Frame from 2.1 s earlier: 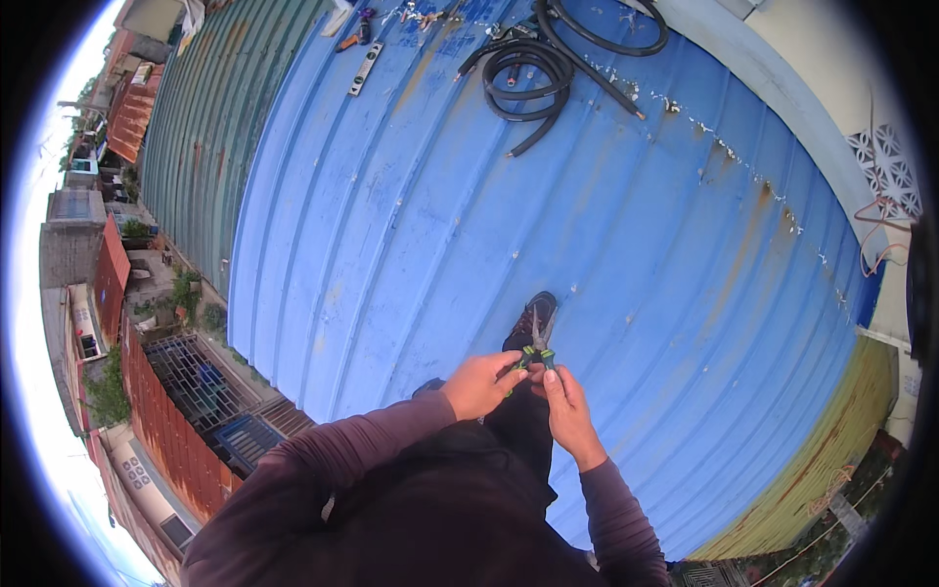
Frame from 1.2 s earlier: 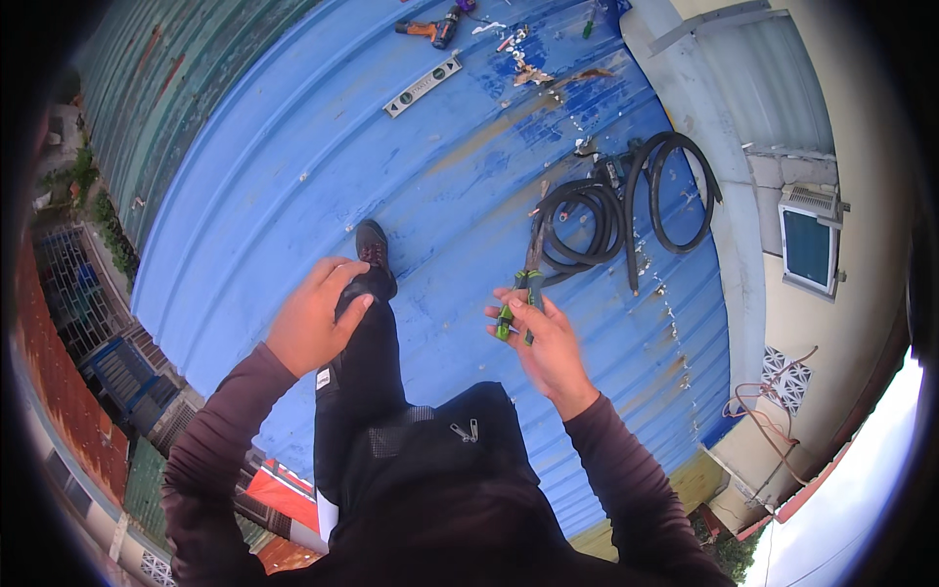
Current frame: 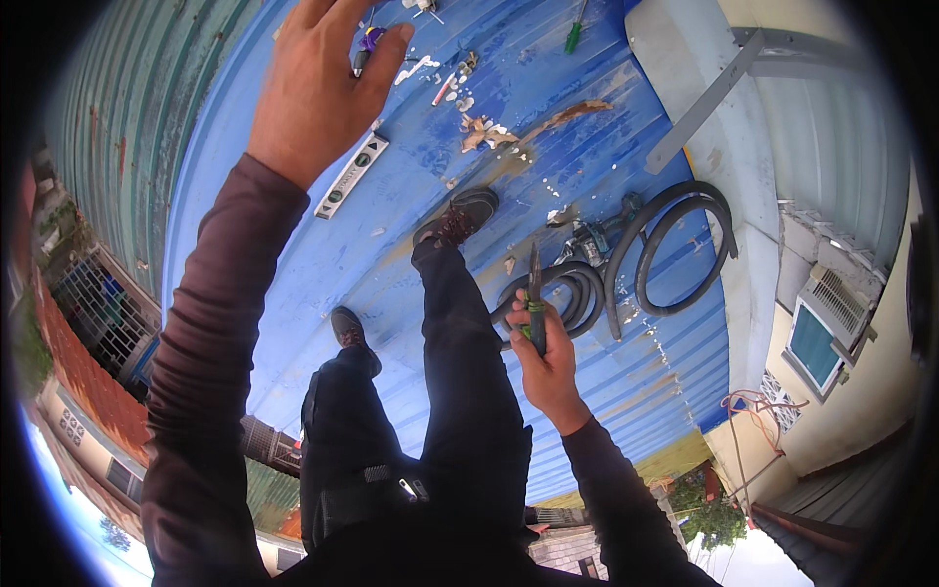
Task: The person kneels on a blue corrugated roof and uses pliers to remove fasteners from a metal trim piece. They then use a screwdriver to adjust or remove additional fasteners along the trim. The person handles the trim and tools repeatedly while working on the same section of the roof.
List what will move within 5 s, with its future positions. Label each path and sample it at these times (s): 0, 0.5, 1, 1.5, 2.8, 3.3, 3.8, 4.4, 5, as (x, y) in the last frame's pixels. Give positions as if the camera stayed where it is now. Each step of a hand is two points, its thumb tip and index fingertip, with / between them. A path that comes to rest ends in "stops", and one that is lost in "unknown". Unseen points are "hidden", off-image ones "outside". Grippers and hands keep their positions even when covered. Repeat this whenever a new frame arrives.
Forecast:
green-handled needle-nose pliers: (534, 305) (632, 85) (635, 89) (620, 21) outside outside outside outside outside
left hand: (404, 30)/outside outside outside outside stops
right hand: (520, 330)/(514, 312) (630, 105)/(638, 92) (631, 111)/(642, 94) (638, 40)/(636, 30) outside outside outside outside outside

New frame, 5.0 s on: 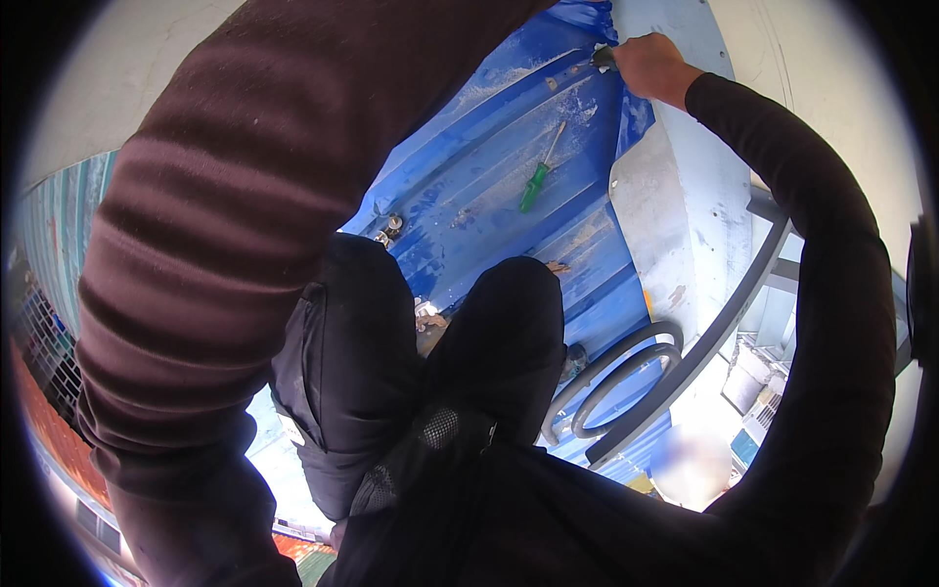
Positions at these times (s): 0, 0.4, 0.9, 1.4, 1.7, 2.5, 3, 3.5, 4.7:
green-handled needle-nose pliers: (610, 57) (635, 74) (633, 69) (630, 65) (624, 67) (608, 56) (634, 67) stops
right hand: (636, 77)/(636, 66) (635, 89)/(648, 81) (636, 82)/(643, 78) (632, 78)/(635, 55) (624, 85)/(634, 71) (613, 61)/(618, 66) (645, 77)/(643, 70) (642, 67)/(638, 50) (655, 70)/(650, 62)

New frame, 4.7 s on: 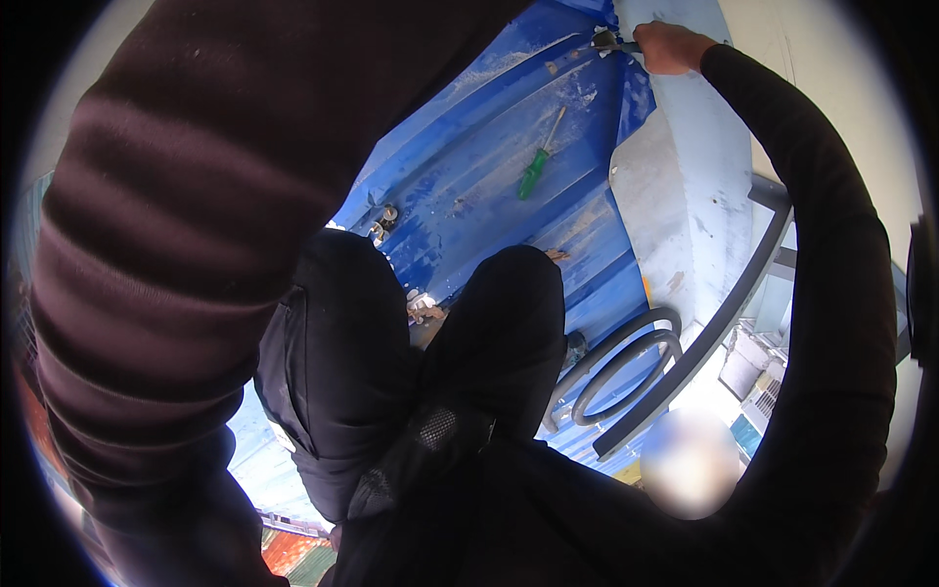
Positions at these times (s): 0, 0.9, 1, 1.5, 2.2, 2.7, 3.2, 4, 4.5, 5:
green-handled needle-nose pliers: (631, 47) (624, 39) (623, 38) (616, 33) (619, 41) (614, 54) (570, 90) (576, 41) (591, 80) (574, 73)
right hand: (656, 56)/(650, 48) (640, 40)/(647, 38) (635, 35)/(642, 31) (626, 27)/(629, 21) (630, 50)/(636, 49) (620, 84)/(629, 71) (586, 74)/(570, 76) (587, 42)/(583, 35) (597, 72)/(592, 72) (573, 73)/(556, 67)

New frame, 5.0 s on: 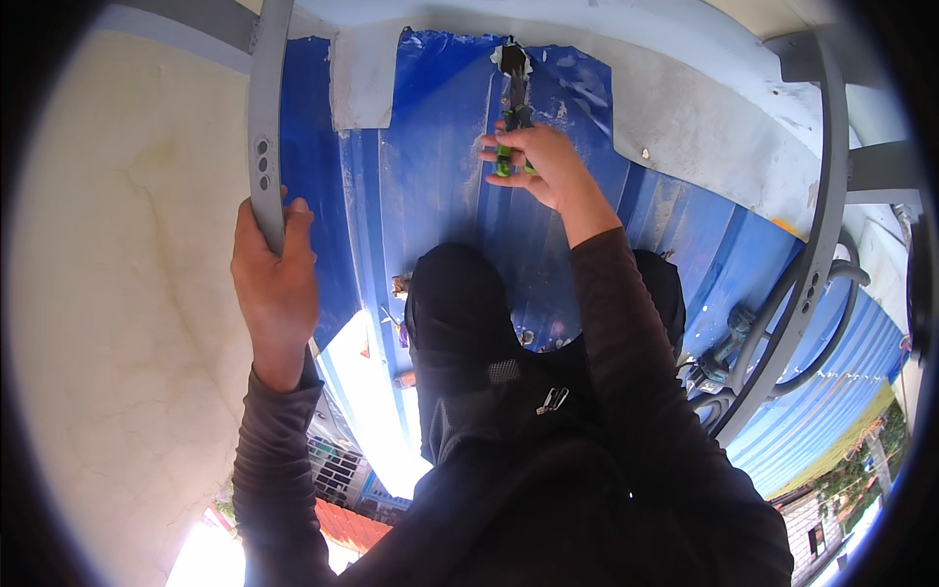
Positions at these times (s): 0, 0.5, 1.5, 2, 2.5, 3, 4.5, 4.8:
green-handled needle-nose pliers: (515, 122) (535, 74) (525, 48) (531, 71) (538, 101) (500, 93) (545, 71) (540, 42)
left hand: (294, 200)/(286, 199) (313, 204)/(285, 187) (331, 208)/(292, 183) (333, 200)/(293, 185) (326, 204)/(286, 178) (303, 208)/(271, 180) (321, 220)/(284, 179) (320, 217)/(282, 178)
right hand: (509, 130)/(501, 129) (564, 101)/(571, 77) (563, 77)/(569, 73) (537, 73)/(539, 71) (534, 116)/(537, 115) (499, 95)/(492, 88) (526, 58)/(538, 71) (516, 41)/(529, 49)

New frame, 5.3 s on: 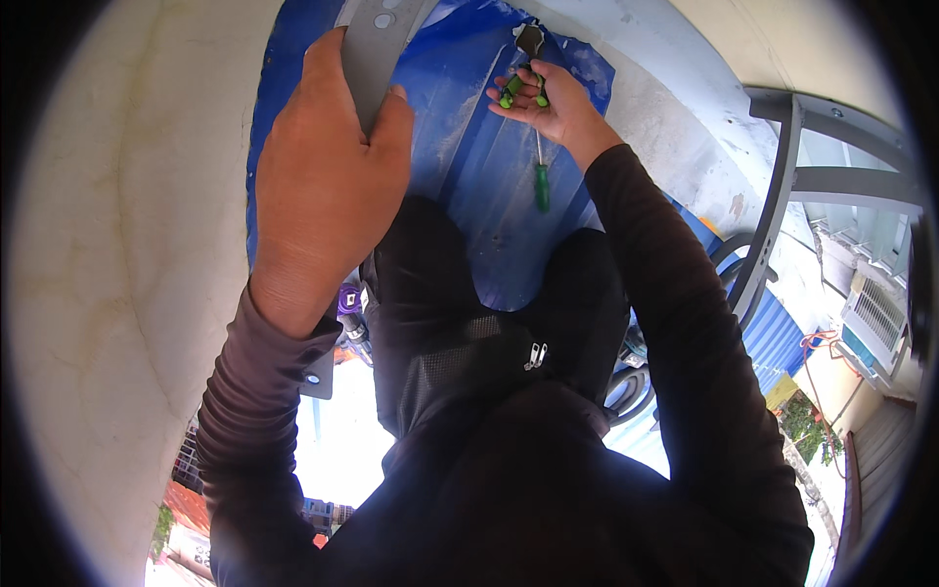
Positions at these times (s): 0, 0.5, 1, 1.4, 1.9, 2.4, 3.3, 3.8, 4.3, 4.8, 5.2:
green-handled needle-nose pliers: (525, 76) (532, 69) (545, 70) (526, 84) (528, 83) (528, 59) (546, 85) (542, 56) (548, 39) (560, 46) (570, 53)
left hand: (390, 96)/(341, 46) (377, 97)/(329, 48) (358, 108)/(325, 52) (352, 114)/(325, 56) (358, 107)/(326, 54) (358, 102)/(324, 54) (353, 108)/(321, 57) (368, 102)/(328, 49) (382, 101)/(338, 48) (397, 90)/(353, 37) (396, 93)/(352, 40)
right hand: (534, 63)/(520, 75) (535, 51)/(532, 64) (546, 53)/(544, 64) (527, 69)/(515, 80) (519, 72)/(511, 85) (512, 51)/(505, 69) (538, 83)/(530, 97) (562, 79)/(565, 71) (571, 56)/(575, 62) (527, 62)/(532, 60) (559, 58)/(573, 64)

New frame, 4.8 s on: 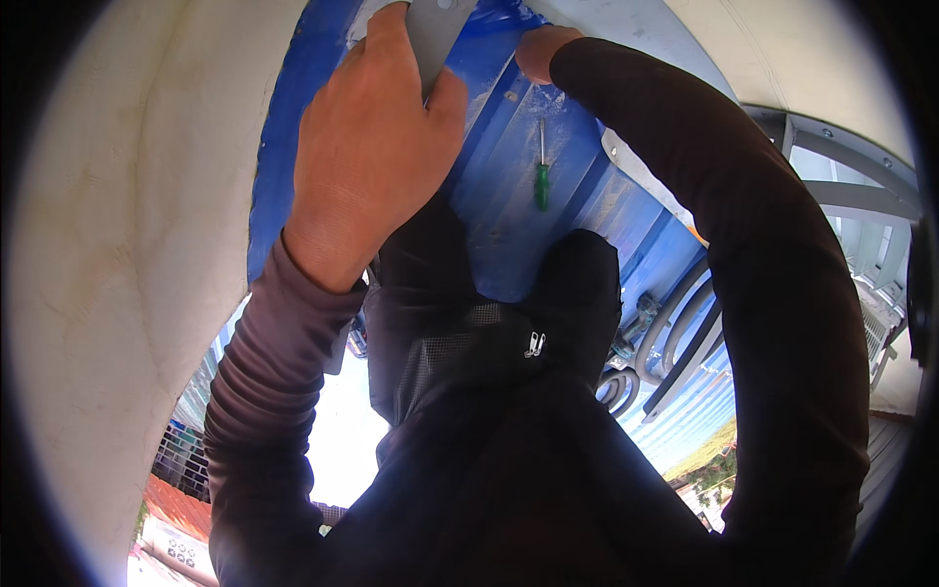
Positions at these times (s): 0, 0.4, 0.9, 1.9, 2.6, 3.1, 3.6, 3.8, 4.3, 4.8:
green-handled needle-nose pliers: (572, 53) (581, 60) (537, 47) (559, 64) (557, 35) (552, 49) (547, 62) (539, 49) (535, 61) (554, 58)
left hand: (444, 69)/(405, 13) (442, 71)/(402, 17) (445, 72)/(409, 17) (427, 82)/(385, 23) (390, 93)/(363, 30) (418, 77)/(378, 23) (413, 84)/(382, 24) (413, 86)/(385, 24) (421, 85)/(387, 21) (403, 102)/(370, 25)
right hand: (539, 65)/(543, 63) (571, 64)/(582, 71) (555, 66)/(560, 64) (546, 57)/(543, 71) (564, 45)/(577, 59) (565, 59)/(574, 70) (552, 55)/(560, 66) (544, 65)/(547, 71) (540, 57)/(549, 65) (548, 53)/(562, 67)

